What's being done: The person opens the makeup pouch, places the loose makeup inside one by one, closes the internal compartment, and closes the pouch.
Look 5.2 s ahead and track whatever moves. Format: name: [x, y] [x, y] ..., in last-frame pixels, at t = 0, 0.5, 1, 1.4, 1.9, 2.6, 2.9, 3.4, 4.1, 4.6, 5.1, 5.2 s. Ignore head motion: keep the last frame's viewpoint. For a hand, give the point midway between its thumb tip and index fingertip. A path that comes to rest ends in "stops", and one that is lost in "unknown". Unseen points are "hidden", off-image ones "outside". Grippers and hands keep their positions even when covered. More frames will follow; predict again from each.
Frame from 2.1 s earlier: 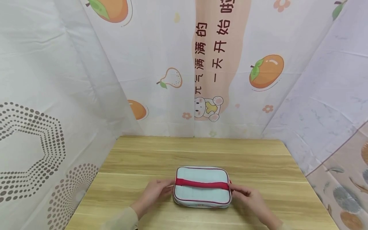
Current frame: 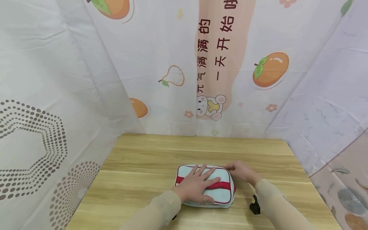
right hand: [224, 174] [228, 174] [235, 180] [238, 188] [236, 193] [236, 190] [237, 189] [235, 188] [233, 183] [233, 181] stops

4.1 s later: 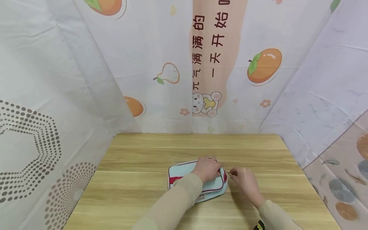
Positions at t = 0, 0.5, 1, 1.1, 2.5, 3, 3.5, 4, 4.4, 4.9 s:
left hand: [222, 171] [222, 173] [221, 172] [220, 172] [213, 168] [220, 174] [217, 182] [215, 176] [212, 170] [218, 171]
right hand: [230, 178] [230, 176] [229, 176] [228, 175] [225, 175] [227, 174] [226, 174] [225, 176] [225, 185] [225, 184]

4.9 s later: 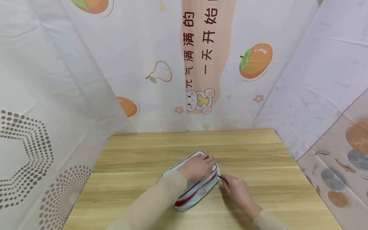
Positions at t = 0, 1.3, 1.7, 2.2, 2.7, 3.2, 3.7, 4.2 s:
pale blue makeup pouch with red handle: [190, 181] [191, 188] [194, 190] [194, 190] [191, 186] stops
left hand: [214, 167] [202, 161] [195, 159] [187, 159] [178, 158] [171, 162] [198, 159] [211, 174]

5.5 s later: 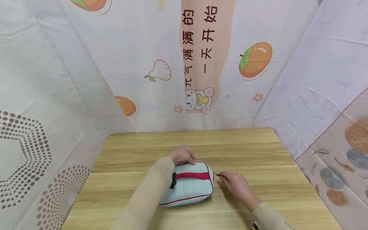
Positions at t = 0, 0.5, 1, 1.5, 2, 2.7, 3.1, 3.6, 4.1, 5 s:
pale blue makeup pouch with red handle: [185, 183] [182, 183] [179, 187] [180, 191] [180, 191] [179, 190] [179, 190] [179, 191] [179, 191] [185, 181]
left hand: [196, 164] [187, 159] [181, 163] [187, 160] [187, 162] [182, 160] [178, 162] [153, 179] [152, 195] [161, 167]
right hand: [219, 178] [216, 182] [215, 180] [214, 179] [215, 179] [212, 183] [213, 181] [207, 166] [203, 169] [214, 187]

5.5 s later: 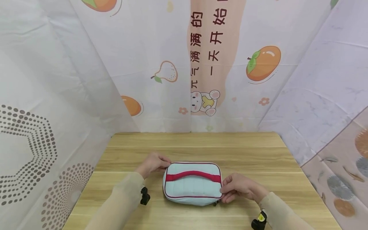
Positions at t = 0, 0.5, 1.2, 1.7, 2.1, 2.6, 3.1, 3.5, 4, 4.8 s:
left hand: [169, 166] [162, 176] [171, 193] [165, 177] [167, 168] [167, 175] [167, 195] [176, 205] [180, 209] [165, 182]
right hand: [221, 194] [223, 176] [214, 173] [216, 183] [213, 199] [213, 194] [206, 168] [195, 161] [191, 160] [208, 166]

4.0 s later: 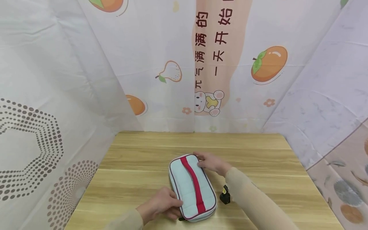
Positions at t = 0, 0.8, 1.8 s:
pale blue makeup pouch with red handle: [193, 188] [188, 186] [192, 178]
left hand: [182, 208] [168, 181] [179, 160]
right hand: [194, 160] [211, 167] [216, 187]

